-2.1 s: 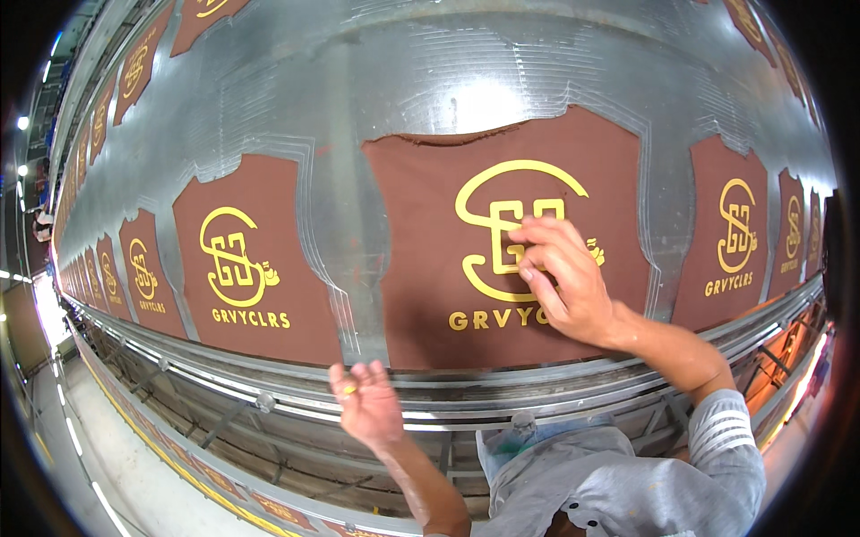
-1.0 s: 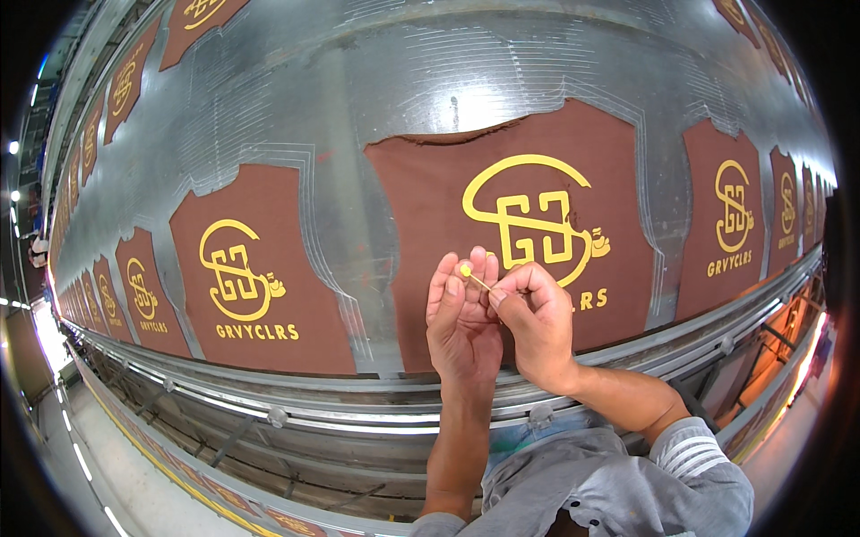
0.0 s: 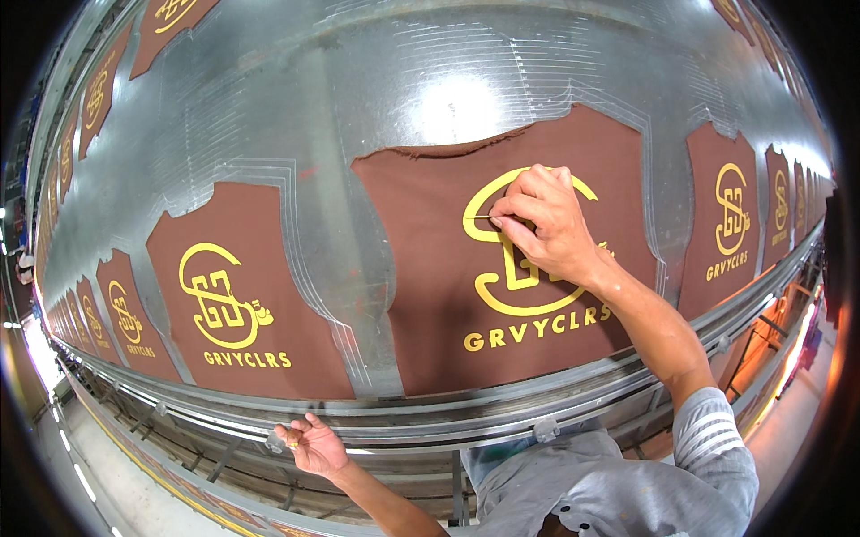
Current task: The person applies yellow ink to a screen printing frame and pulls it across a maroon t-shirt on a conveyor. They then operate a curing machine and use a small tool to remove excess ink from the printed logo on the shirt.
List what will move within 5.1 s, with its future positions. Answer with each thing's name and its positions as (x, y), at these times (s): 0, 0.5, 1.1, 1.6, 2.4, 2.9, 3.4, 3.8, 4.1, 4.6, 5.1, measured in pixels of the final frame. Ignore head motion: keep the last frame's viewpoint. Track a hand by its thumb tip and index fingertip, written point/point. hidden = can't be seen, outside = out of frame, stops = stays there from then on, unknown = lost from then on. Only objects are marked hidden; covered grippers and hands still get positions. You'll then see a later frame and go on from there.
thin wooden toothpick: (482, 217) (482, 219) (483, 215) (484, 216) (482, 216) (482, 214) (481, 223) (483, 222) (481, 223) (485, 215) (472, 255)
left hand: (293, 439)/(274, 424) (292, 445)/(274, 427) (290, 443)/(274, 426) (293, 446)/(275, 428) (288, 444)/(274, 427) (287, 444)/(274, 426) (288, 445)/(272, 426) (288, 446)/(272, 426) (289, 446)/(271, 426) (292, 445)/(281, 435) (322, 469)/(303, 454)
right hand: (506, 218)/(506, 218) (503, 216)/(506, 217) (504, 216)/(506, 217) (505, 217)/(507, 217) (503, 218)/(505, 218) (503, 218)/(506, 218) (503, 221)/(506, 221) (505, 222)/(509, 222) (502, 222)/(505, 224) (509, 216)/(513, 217) (493, 247)/(497, 246)

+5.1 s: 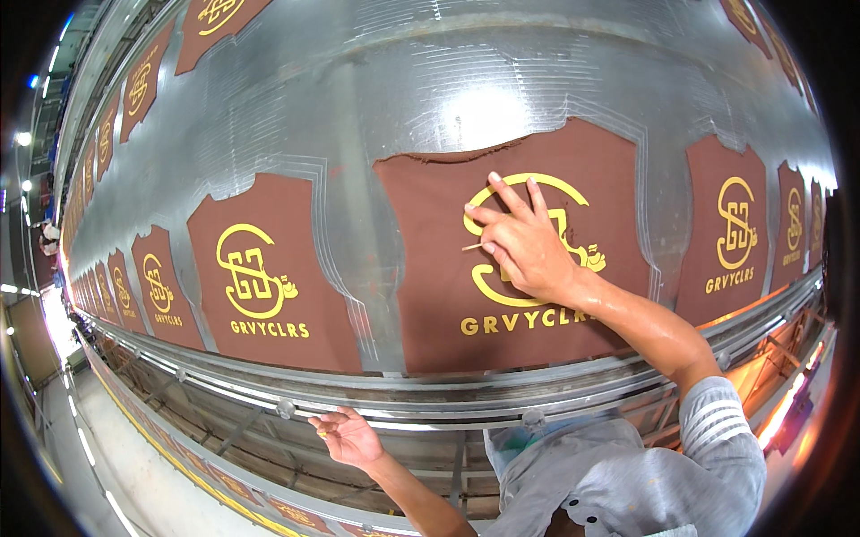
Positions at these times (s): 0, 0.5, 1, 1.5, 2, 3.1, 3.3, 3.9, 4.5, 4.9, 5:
thin wooden toothpick: (473, 247) (517, 195) (466, 266) (562, 180) (497, 338) (431, 444) (407, 421) (274, 411) (198, 392) (162, 370) (156, 366)
left hand: (323, 435)/(309, 419) (342, 457)/(326, 443) (327, 471)/(307, 455) (395, 384)/(389, 364) (405, 377)/(403, 361) (302, 495)/(298, 492) (311, 505)/(306, 502) (296, 493)/(292, 487) (233, 470)/(232, 464) (193, 421)/(194, 418) (207, 414)/(207, 413)
right hand: (491, 242)/(495, 241) (538, 198)/(536, 197) (491, 264)/(492, 260) (567, 192)/(564, 192) (512, 333)/(510, 332) (444, 440)/(442, 442) (411, 423)/(411, 425) outside (206, 396)/(208, 390) (336, 369)/(340, 376) (299, 352)/(303, 358)

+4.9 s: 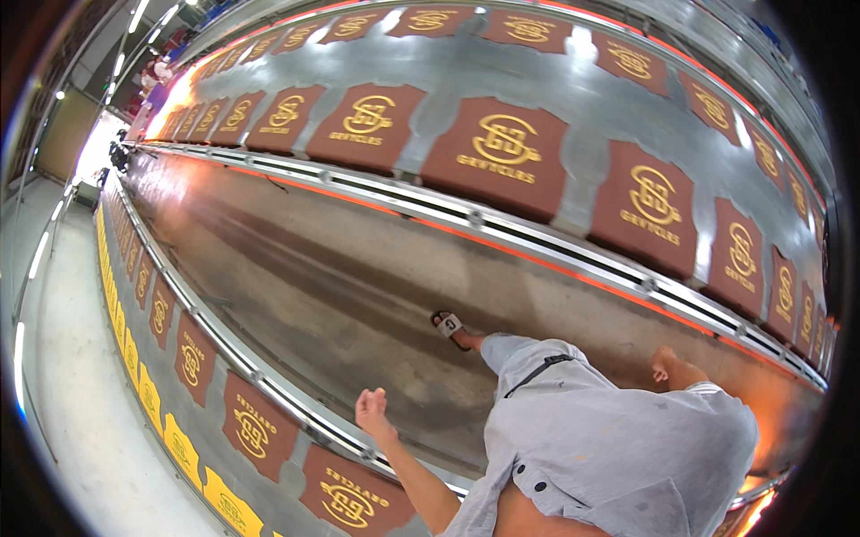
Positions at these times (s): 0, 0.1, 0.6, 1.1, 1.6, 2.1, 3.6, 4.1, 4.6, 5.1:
thin wooden toothpick: (400, 289) (373, 276) (274, 223) hidden hidden hidden hidden hidden hidden hidden
left hand: (371, 397)/(368, 393) (370, 396)/(369, 395) (360, 385)/(366, 388) (246, 299)/(249, 305) (216, 268)/(221, 274) (196, 244)/(196, 247) (143, 203)/(145, 205) (147, 202)/(148, 204) (131, 178)/(132, 181) (132, 186)/(134, 188)
right hand: (648, 366)/(646, 374) (602, 351)/(601, 358) (281, 219)/(284, 220) (326, 212)/(333, 211) (234, 182)/(236, 183) (218, 178)/(221, 178) (169, 166)/(170, 166) (142, 157)/(144, 157) (155, 153)/(157, 152) (135, 150)/(137, 150)

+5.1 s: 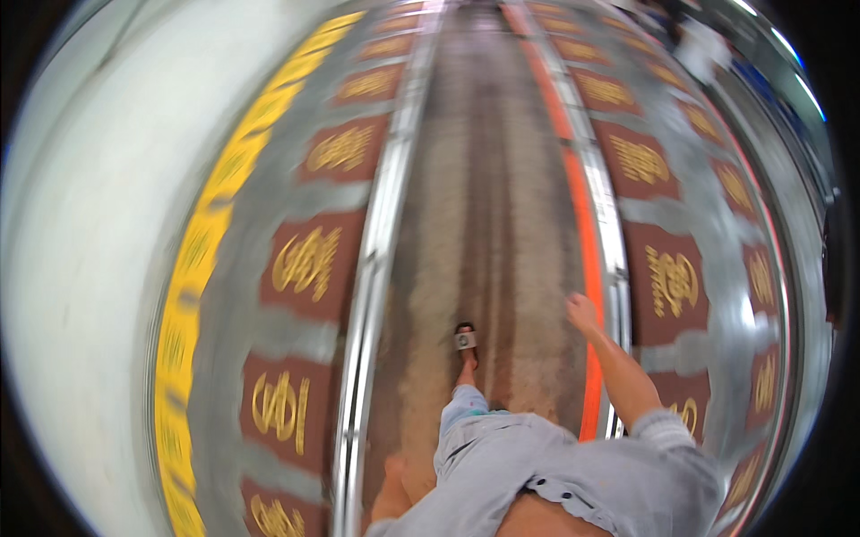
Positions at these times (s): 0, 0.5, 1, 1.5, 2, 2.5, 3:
thin wooden toothpick: hidden hidden hidden (590, 166) (595, 183) (602, 94) (559, 62)
left hand: (415, 447)/(413, 450) (417, 269)/(415, 272) (427, 197)/(425, 200) (443, 128)/(442, 131) (472, 84)/(470, 86) (471, 70)/(468, 73) (450, 71)/(448, 76)
right hand: (567, 303)/(568, 305) (557, 347)/(556, 352) (570, 164)/(569, 167) (583, 165)/(586, 166) (590, 180)/(591, 186) (599, 94)/(601, 95) (560, 63)/(561, 63)

